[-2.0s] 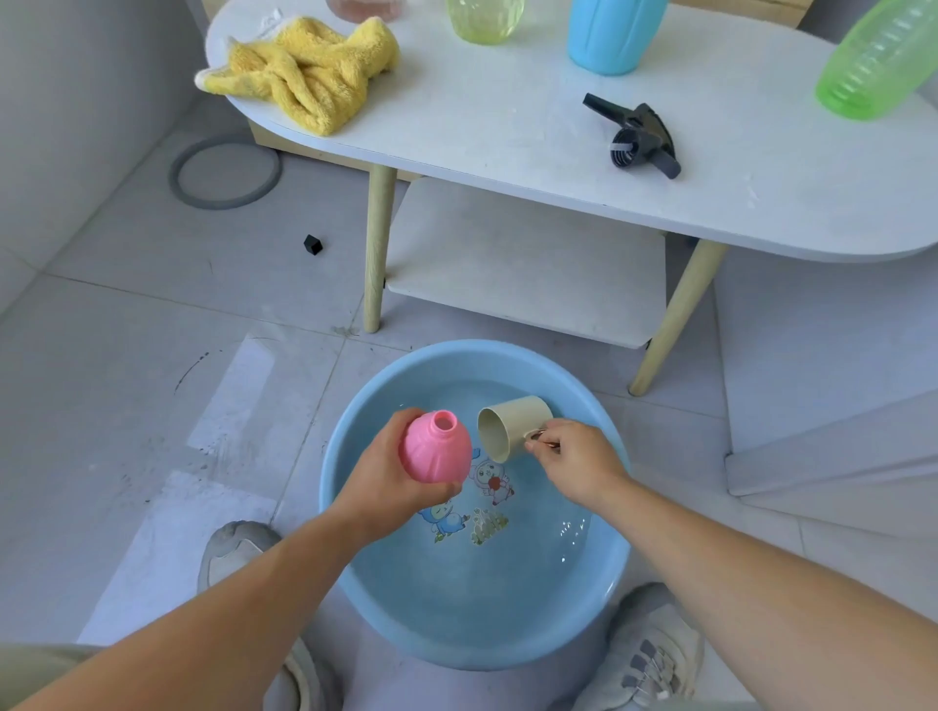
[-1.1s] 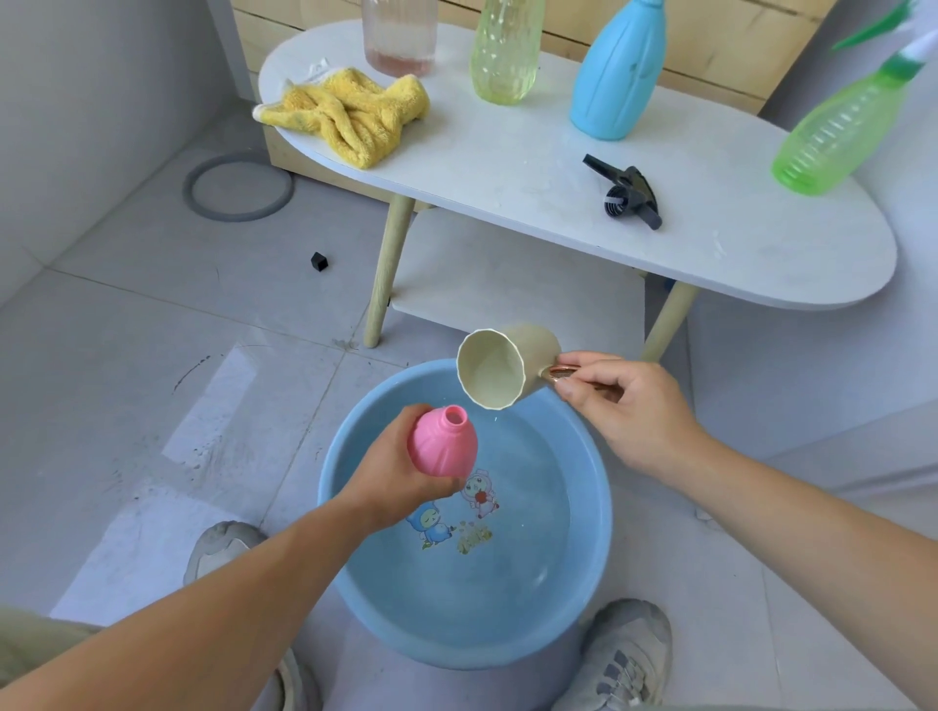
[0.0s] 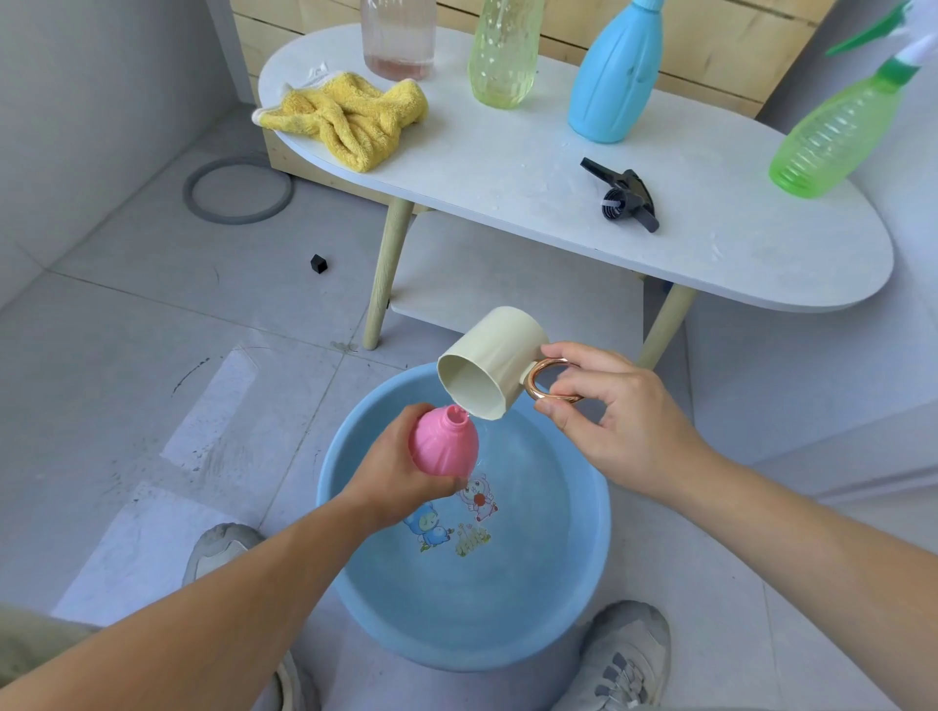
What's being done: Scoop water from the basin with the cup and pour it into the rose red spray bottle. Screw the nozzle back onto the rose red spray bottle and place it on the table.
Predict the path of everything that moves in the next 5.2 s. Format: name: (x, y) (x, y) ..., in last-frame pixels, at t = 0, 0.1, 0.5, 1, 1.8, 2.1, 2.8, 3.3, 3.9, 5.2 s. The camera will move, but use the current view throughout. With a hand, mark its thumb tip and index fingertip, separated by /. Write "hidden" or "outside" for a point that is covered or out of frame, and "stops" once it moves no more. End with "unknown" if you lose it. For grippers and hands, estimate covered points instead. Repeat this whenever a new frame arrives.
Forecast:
rose red spray bottle: (444, 443) (444, 442) (444, 443) (445, 443) (461, 410) (510, 338) (620, 153) (606, 151) (565, 118) (585, 136)
cream cup with ring handle: (492, 362) (491, 361) (488, 359) (485, 359) (543, 321) (705, 199) (835, 179) (813, 181) (885, 45) (885, 45)
black spray nozzle: (624, 195) (624, 195) (624, 195) (624, 195) (624, 195) (624, 195) (624, 195) (624, 195) (612, 196) outside
left hand: (467, 486)/(444, 412) (467, 484)/(444, 412) (467, 485)/(444, 411) (468, 484)/(444, 410) (478, 453)/(463, 379) (542, 390)/(513, 300) (656, 193)/(618, 109) (641, 193)/(606, 109) (603, 154)/(564, 73) (617, 165)/(586, 93)
right hand: (544, 400)/(545, 415) (544, 402)/(547, 416) (541, 405)/(546, 415) (536, 407)/(551, 416) (615, 322)/(598, 354) (769, 216)/(728, 255) (884, 186)/(854, 219) (871, 193)/(833, 219) (643, 134)/(647, 170) outside

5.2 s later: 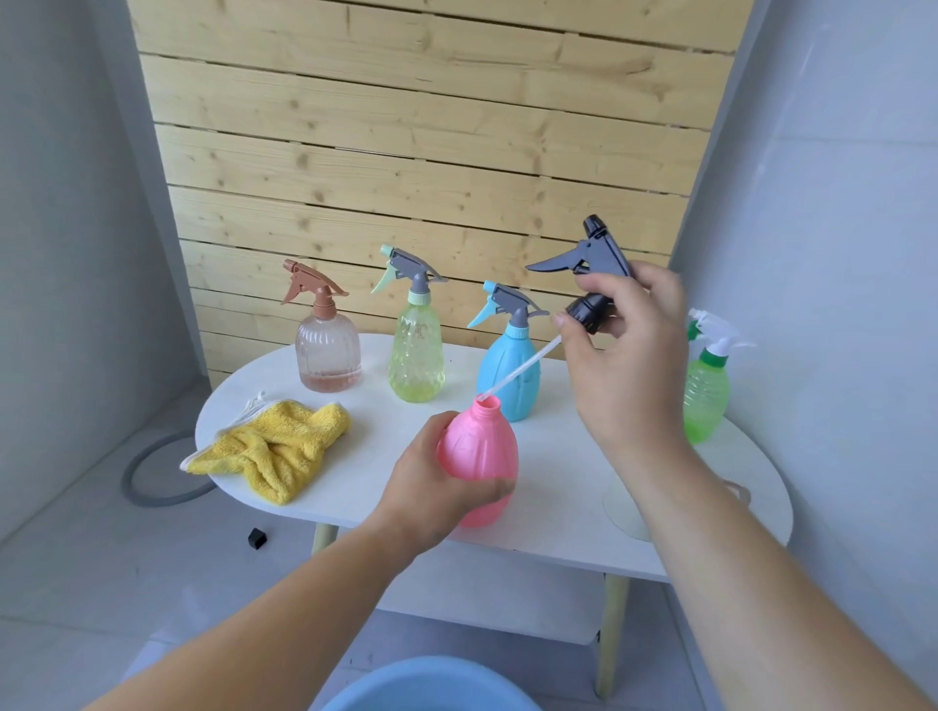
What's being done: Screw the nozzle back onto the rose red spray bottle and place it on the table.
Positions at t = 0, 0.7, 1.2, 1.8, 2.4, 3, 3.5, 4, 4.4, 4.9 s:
rose red spray bottle: (479, 459) (482, 458) (479, 462) (489, 456) (493, 455) (490, 460) (492, 465) (490, 465) (488, 461) (501, 450)
black spray nozzle: (592, 267) (483, 362) (472, 372) (489, 362) (486, 366) (487, 367) (490, 370) (489, 372) (488, 368) (505, 351)
left hand: (510, 484)/(475, 421) (511, 490)/(477, 418) (499, 494)/(463, 406) (513, 490)/(462, 409) (521, 485)/(467, 395) (509, 490)/(461, 396) (517, 505)/(467, 408) (504, 499)/(486, 421) (511, 493)/(485, 424) (514, 501)/(495, 413)
right hand: (559, 315)/(576, 280) (497, 391)/(487, 334) (497, 397)/(463, 357) (502, 397)/(485, 376) (505, 401)/(488, 379) (504, 403)/(489, 381) (504, 405)/(489, 381) (495, 416)/(487, 386) (491, 412)/(486, 386) (507, 396)/(510, 375)

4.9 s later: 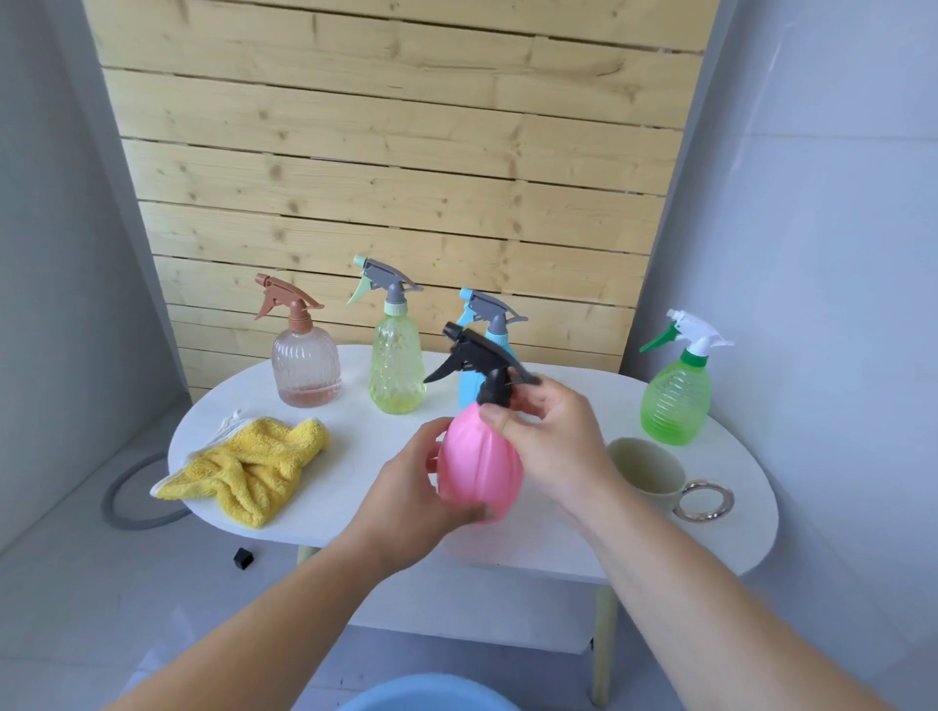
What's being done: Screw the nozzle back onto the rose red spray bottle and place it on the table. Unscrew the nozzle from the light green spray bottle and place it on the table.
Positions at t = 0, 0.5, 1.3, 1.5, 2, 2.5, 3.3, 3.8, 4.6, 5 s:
rose red spray bottle: (481, 462) (592, 375) (591, 393) stops
black spray nozzle: (479, 361) (591, 285) (590, 321) stops
light green ribbed spray bottle: (676, 403) (676, 403) (676, 403) (676, 403) (677, 400) (703, 363) (453, 612) (456, 617) (384, 610) (407, 628)
white and green spray nozzle: (692, 334) (692, 334) (692, 334) (692, 334) (684, 327) (749, 269) (528, 477) (530, 486) (589, 415) (523, 481)
left hand: (494, 514)/(472, 424) (594, 393)/(575, 353) (597, 407)/(566, 367) (599, 405)/(565, 365) (587, 404)/(580, 407) (647, 401)/(619, 362) (464, 628)/(467, 548) (471, 634)/(469, 547) (410, 647)/(383, 571) (430, 658)/(407, 594)
right hand: (483, 407)/(485, 386) (592, 322)/(603, 306) (595, 354)/(605, 337) (597, 356)/(606, 338) (688, 328)/(704, 312) (761, 274)/(765, 266) (512, 524)/(513, 490) (512, 532)/(504, 495) (551, 442)/(567, 421) (489, 481)/(532, 480)

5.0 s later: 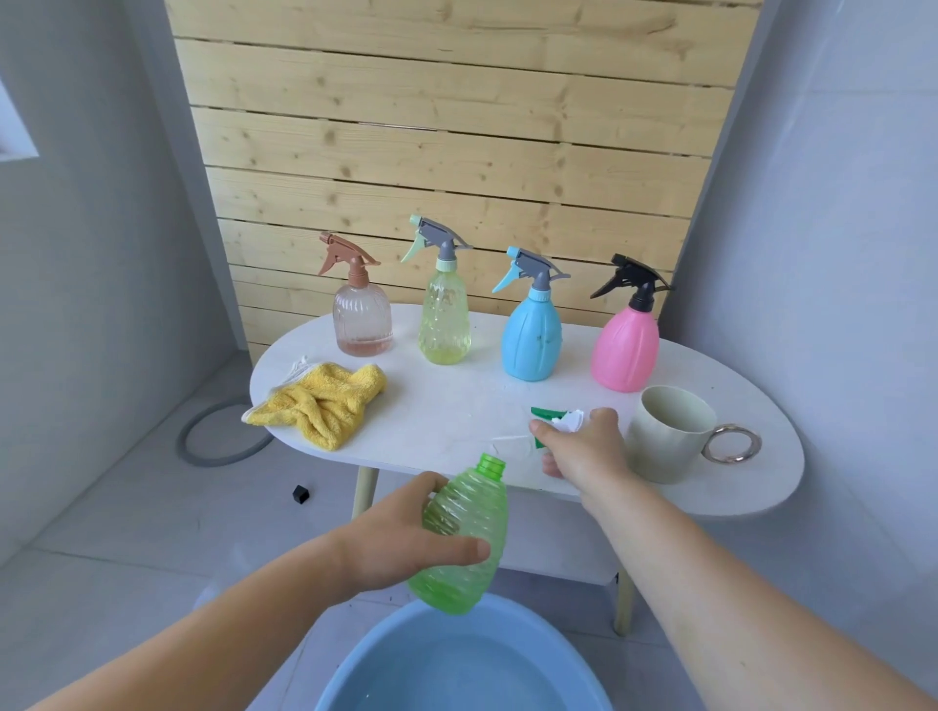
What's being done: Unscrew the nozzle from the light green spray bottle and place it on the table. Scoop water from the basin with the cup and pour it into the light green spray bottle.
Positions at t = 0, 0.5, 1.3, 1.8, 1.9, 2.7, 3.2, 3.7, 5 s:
cream cup with ring handle: (670, 432) (670, 432) (667, 435) (548, 536) (525, 574) (497, 693) (487, 692) (483, 703) (499, 608)
light green ribbed spray bottle: (462, 535) (480, 525) (558, 557) (473, 632) (449, 659) outside outside outside (447, 683)
white and green spray nozzle: (561, 425) (540, 427) stops
left hand: (487, 549)/(465, 504) (508, 537)/(482, 488) (596, 589)/(567, 522) (496, 692)/(479, 591) outside/(454, 613) outside outside outside outside/(443, 653)
right hand: (533, 419)/(571, 422) (562, 398)/(580, 400) (724, 436)/(725, 460) (623, 536)/(622, 580) (591, 580)/(589, 620) outside outside outside (574, 623)/(572, 670)

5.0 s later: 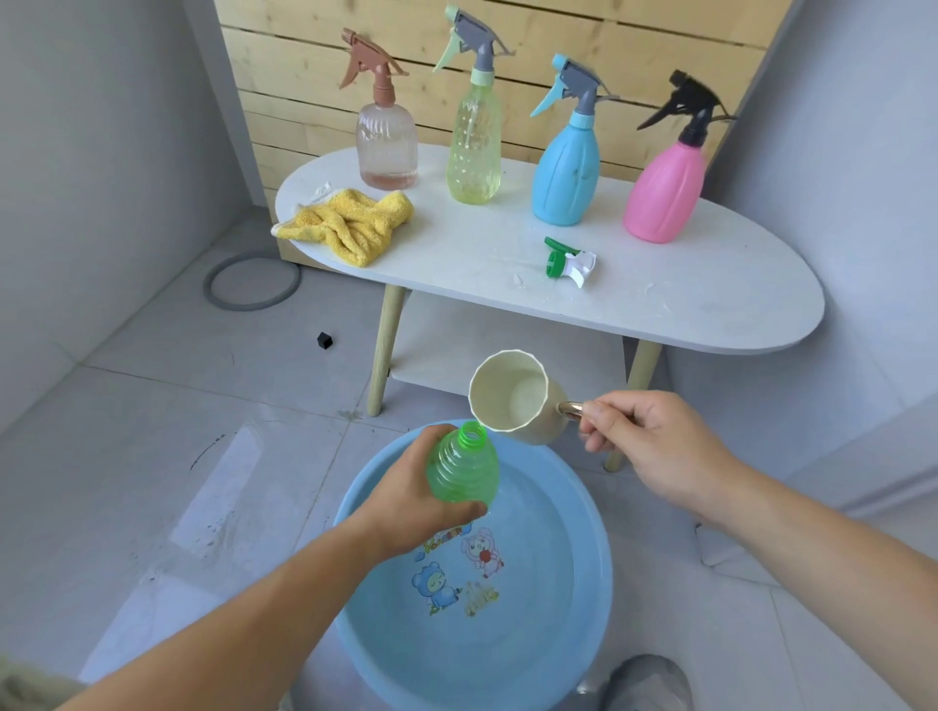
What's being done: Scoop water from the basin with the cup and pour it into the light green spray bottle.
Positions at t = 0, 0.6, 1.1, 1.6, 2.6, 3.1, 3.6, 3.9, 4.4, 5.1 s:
cream cup with ring handle: (517, 396) (517, 389) (518, 382) (519, 378) (520, 374) (519, 370) (518, 366) (516, 366) (509, 365) (506, 376)
right hand: (586, 403)/(579, 436) (581, 398)/(575, 427) (582, 391)/(575, 418) (579, 388)/(570, 410) (574, 393)/(570, 413) (571, 393)/(572, 415) (572, 392)/(572, 415) (573, 398)/(574, 416) (568, 401)/(569, 416) (553, 406)/(554, 426)

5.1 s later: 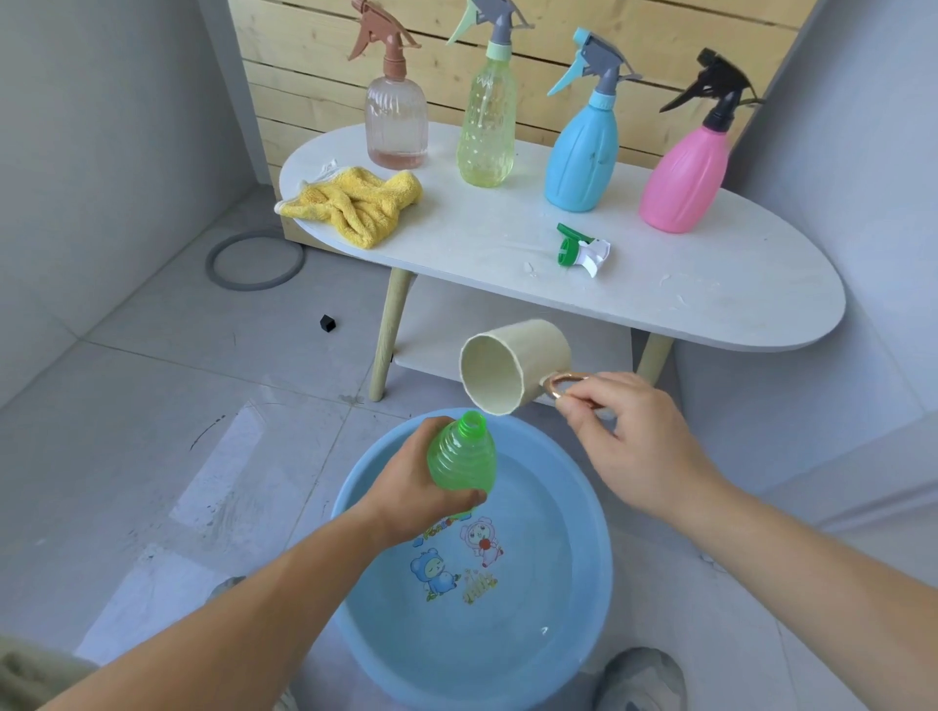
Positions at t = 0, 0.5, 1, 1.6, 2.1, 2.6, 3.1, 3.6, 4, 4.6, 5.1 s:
cream cup with ring handle: (514, 367) (501, 471) (504, 483) (502, 487) (485, 465) (502, 412) (516, 382) (513, 382) (513, 380) (515, 376) (514, 371)
light green ribbed spray bottle: (462, 456) (440, 487) (440, 498) (437, 498) (426, 492) (441, 477) (455, 466) (458, 455) stops
left hand: (481, 496)/(459, 429) (456, 525)/(439, 467) (457, 538)/(441, 473) (455, 537)/(439, 473) (446, 529)/(428, 469) (462, 516)/(446, 452) (476, 505)/(455, 435) (484, 492)/(460, 424) stops
right hand: (563, 399)/(562, 420) (531, 472)/(525, 497) (517, 498)/(528, 520) (517, 508)/(530, 530) (522, 467)/(518, 489) (557, 419)/(551, 446) (578, 395)/(568, 418) (572, 400)/(562, 420) stops

